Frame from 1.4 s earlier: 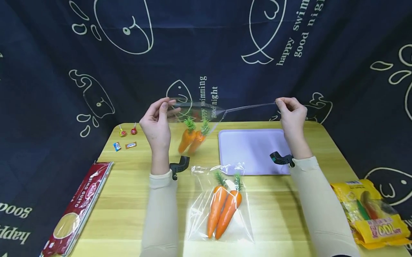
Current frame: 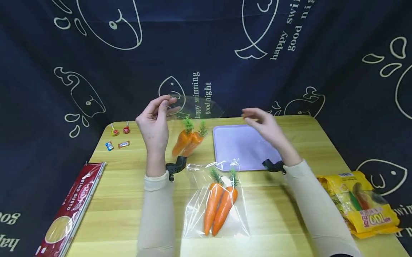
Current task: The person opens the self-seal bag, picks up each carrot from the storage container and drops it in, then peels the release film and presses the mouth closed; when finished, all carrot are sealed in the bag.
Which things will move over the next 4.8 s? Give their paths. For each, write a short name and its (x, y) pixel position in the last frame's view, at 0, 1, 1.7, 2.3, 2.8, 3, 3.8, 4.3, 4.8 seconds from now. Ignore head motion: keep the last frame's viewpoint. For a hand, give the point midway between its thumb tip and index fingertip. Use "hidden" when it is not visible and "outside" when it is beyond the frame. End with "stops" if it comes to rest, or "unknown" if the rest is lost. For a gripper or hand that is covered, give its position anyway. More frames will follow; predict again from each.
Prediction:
clear self-seal bag with two carrots: (191, 134) (220, 133) (217, 136) (217, 139) (217, 137) (218, 134) stops
left hand: (172, 98) (188, 100) (195, 107) (194, 113) (194, 114) (197, 114) (211, 114) (216, 110) (215, 108)
right hand: (248, 115) (236, 106) (243, 110) (247, 115) (247, 117) (244, 116) (239, 114) (227, 111) (226, 109)

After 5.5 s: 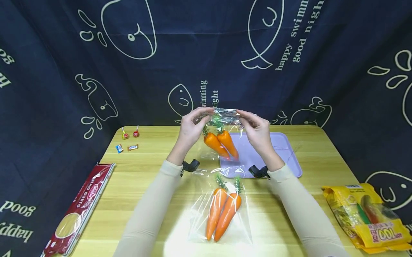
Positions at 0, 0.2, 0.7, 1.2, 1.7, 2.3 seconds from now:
clear self-seal bag with two carrots: (222, 140) (225, 143) (226, 145) (224, 146) (224, 142) (267, 167)
left hand: (215, 113) (214, 115) (220, 123) (221, 123) (212, 124) (203, 166)
right hand: (242, 115) (246, 118) (242, 123) (238, 123) (246, 119) (288, 138)

